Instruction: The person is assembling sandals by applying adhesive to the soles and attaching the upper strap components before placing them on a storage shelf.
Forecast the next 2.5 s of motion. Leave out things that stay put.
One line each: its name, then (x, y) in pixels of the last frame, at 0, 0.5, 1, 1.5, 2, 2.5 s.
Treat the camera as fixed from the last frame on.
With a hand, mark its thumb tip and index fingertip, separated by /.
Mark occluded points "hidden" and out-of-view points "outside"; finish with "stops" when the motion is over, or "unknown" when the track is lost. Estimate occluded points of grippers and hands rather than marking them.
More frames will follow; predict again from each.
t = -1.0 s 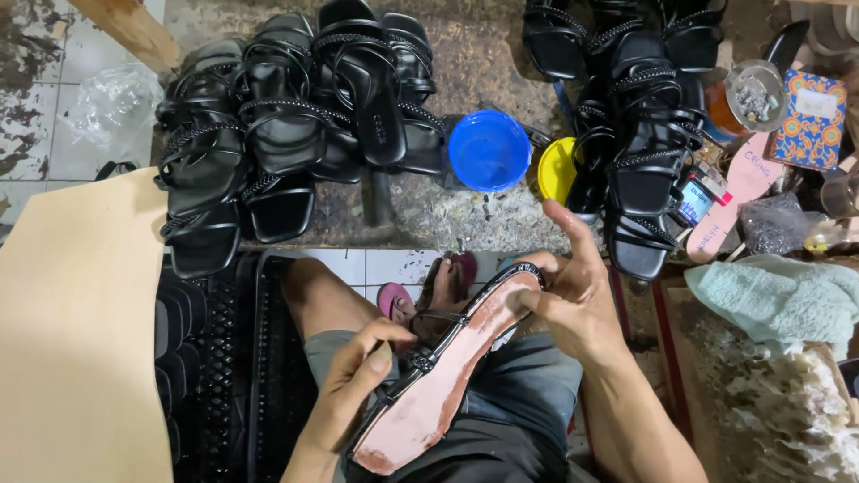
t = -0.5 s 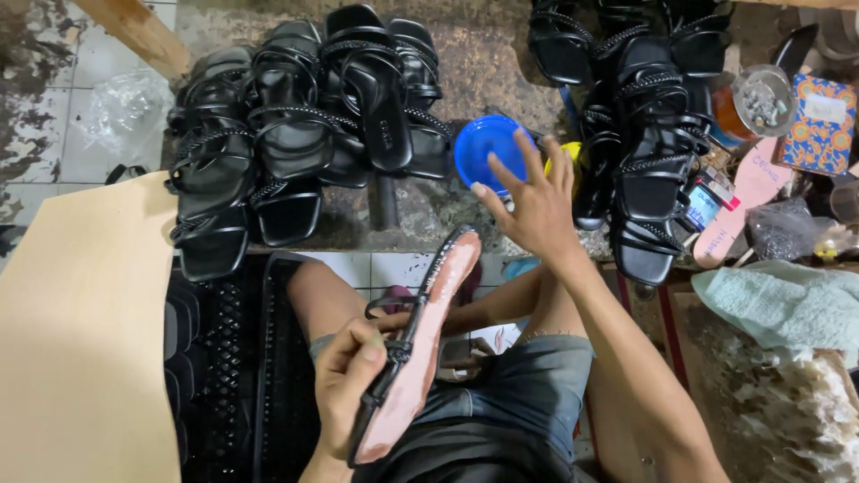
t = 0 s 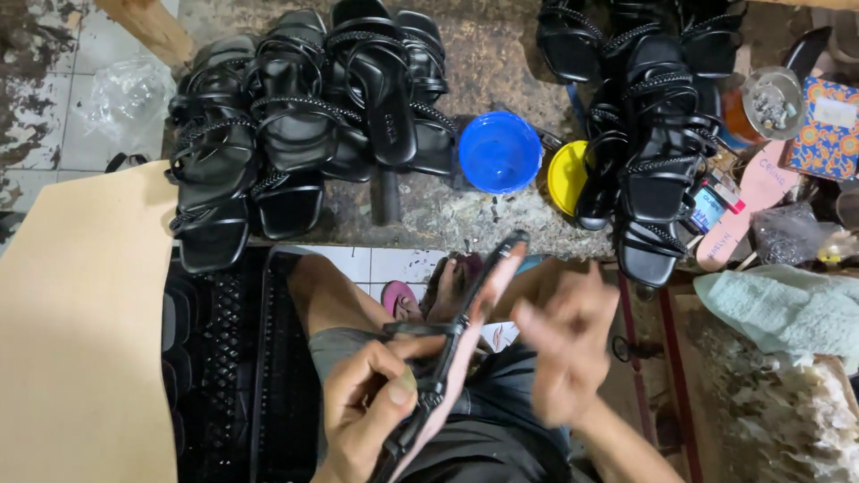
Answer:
black strappy sandal with pink underside: (451, 362) (494, 387) (498, 384) (498, 384) (436, 357) (442, 350)
left hand: (405, 381)/(403, 397) (448, 433)/(429, 449) (456, 438)/(435, 445) (451, 431)/(430, 447) (386, 366)/(390, 382) (396, 367)/(398, 385)
right hand: (551, 336)/(522, 308) (541, 445)/(503, 387) (504, 459)/(494, 397) (518, 472)/(486, 419) (493, 195)/(504, 168) (555, 278)/(521, 251)

